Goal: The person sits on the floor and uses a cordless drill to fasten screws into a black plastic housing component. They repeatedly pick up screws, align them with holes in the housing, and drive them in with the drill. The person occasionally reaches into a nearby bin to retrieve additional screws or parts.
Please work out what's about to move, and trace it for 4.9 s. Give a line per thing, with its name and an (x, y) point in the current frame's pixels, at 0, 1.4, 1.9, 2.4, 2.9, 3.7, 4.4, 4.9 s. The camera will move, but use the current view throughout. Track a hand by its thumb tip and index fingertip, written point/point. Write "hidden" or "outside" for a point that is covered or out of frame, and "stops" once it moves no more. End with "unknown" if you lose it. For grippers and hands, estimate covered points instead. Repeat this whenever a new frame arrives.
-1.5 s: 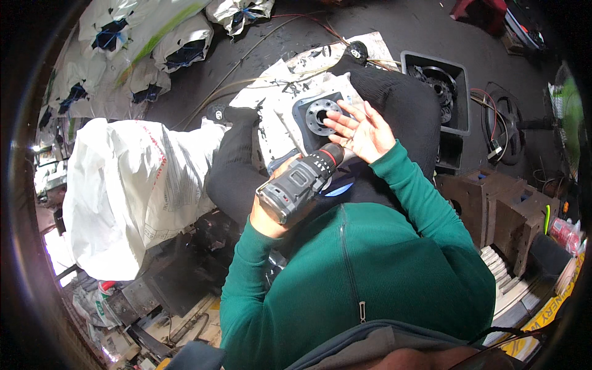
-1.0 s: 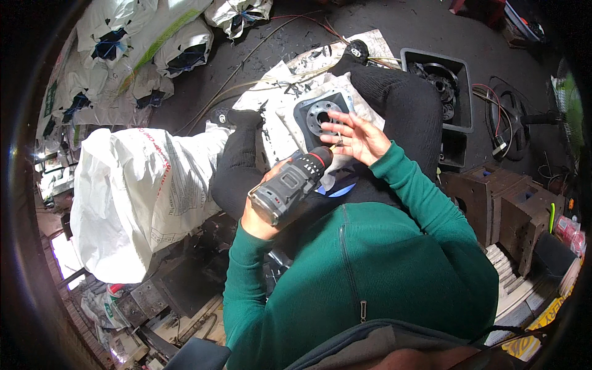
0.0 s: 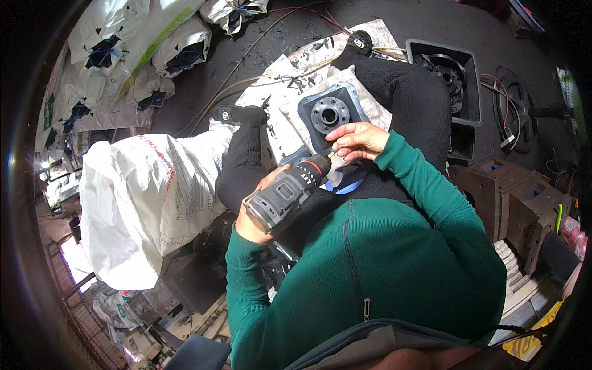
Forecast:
grey cordless drill: (283, 194) (268, 121) (276, 123) (276, 125) (281, 214) (296, 215) stops
left hand: (292, 207)/(290, 173) (274, 145)/(272, 122) (278, 140)/(277, 124) (279, 145)/(279, 125) (293, 217)/(287, 194) (300, 227)/(286, 204) stops
right hand: (340, 139)/(329, 136) (330, 112)/(331, 111) (334, 117)/(337, 116) (333, 118)/(337, 116) (443, 116)/(444, 111) (412, 148)/(416, 148) (422, 151)/(423, 154) (425, 145)/(422, 148)

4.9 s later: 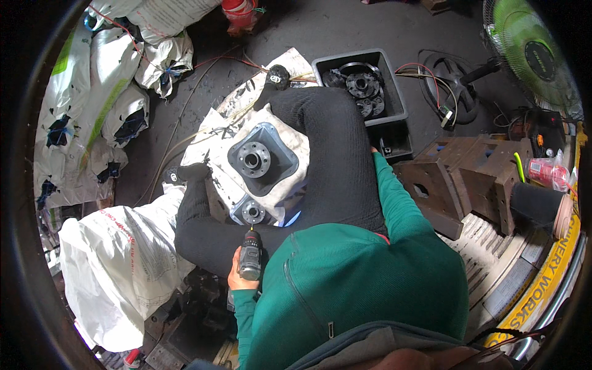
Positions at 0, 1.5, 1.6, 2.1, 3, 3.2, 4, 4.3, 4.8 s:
grey cordless drill: (250, 256) (228, 237) (227, 240) (227, 239) (230, 238) (248, 241) (213, 185) (220, 170) (225, 164)
left hand: (257, 265)/(239, 247) (241, 245)/(230, 227) (238, 247)/(227, 228) (238, 246)/(226, 226) (239, 246)/(228, 224) (250, 250)/(235, 223) (219, 202)/(212, 177) (220, 190)/(216, 167) (221, 180)/(223, 152)
right hand: (364, 154)/(363, 158) (268, 188)/(257, 189) (268, 184)/(256, 184) (268, 181)/(263, 182) (264, 180)/(260, 184) (265, 181)/(261, 185) (274, 144)/(274, 149) (267, 153)/(271, 159) (267, 156)/(270, 163)

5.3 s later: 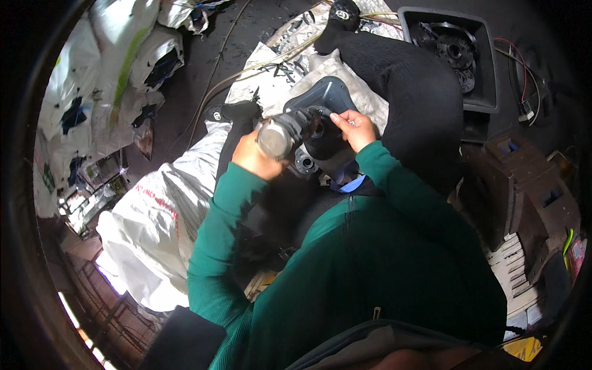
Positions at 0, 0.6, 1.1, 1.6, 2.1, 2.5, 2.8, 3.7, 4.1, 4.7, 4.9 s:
grey cordless drill: (285, 134) (297, 211) (289, 214) (281, 211) (272, 202) (275, 181) (281, 177) (281, 194) (303, 219) (290, 219) (296, 217)
handful of silver screws: hidden (354, 152) (353, 163) (354, 166) (356, 161) (359, 147) (355, 145) (357, 160) (357, 168) (356, 172) (353, 172)
left hand: (290, 158)/(280, 129) (307, 224)/(299, 203) (298, 226)/(290, 202) (289, 226)/(285, 203) (279, 218)/(275, 192) (280, 199)/(273, 174) (279, 205)/(272, 172) (292, 206)/(287, 186) (312, 228)/(308, 212) (300, 229)/(297, 213) (304, 227)/(299, 210)
right hand: (331, 117)/(335, 124) (352, 134)/(330, 134) (343, 142)/(326, 150) (337, 159)/(331, 154) (340, 145)/(333, 147) (349, 128)/(343, 127) (343, 128)/(340, 125) (349, 116)/(342, 117) (355, 136)/(330, 153) (343, 154)/(335, 153) (342, 152)/(336, 152)

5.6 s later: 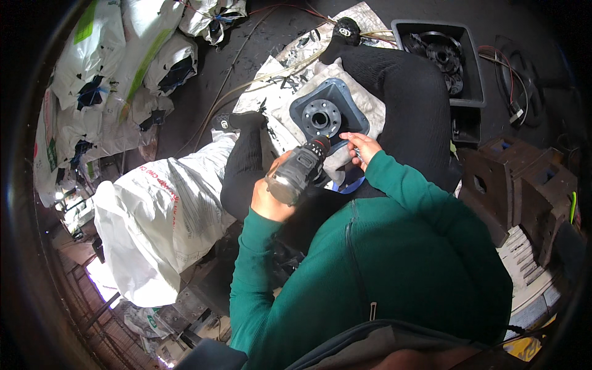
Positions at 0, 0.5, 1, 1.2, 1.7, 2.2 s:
grey cordless drill: (298, 172) (306, 150) (307, 145) (314, 149) (320, 227) (311, 242)
black plastic horn housing: (326, 117) (328, 113) (327, 115) (326, 112) (284, 150) (154, 243)
left hand: (302, 184)/(297, 157) (305, 164)/(303, 133) (307, 161)/(307, 126) (314, 168)/(309, 131) (320, 239)/(305, 213) (316, 253)/(297, 230)
right hand: (346, 133)/(340, 136) (328, 136)/(330, 140) (329, 140)/(328, 140) (332, 136)/(334, 139) (312, 147)/(325, 142) (294, 176)/(301, 170)

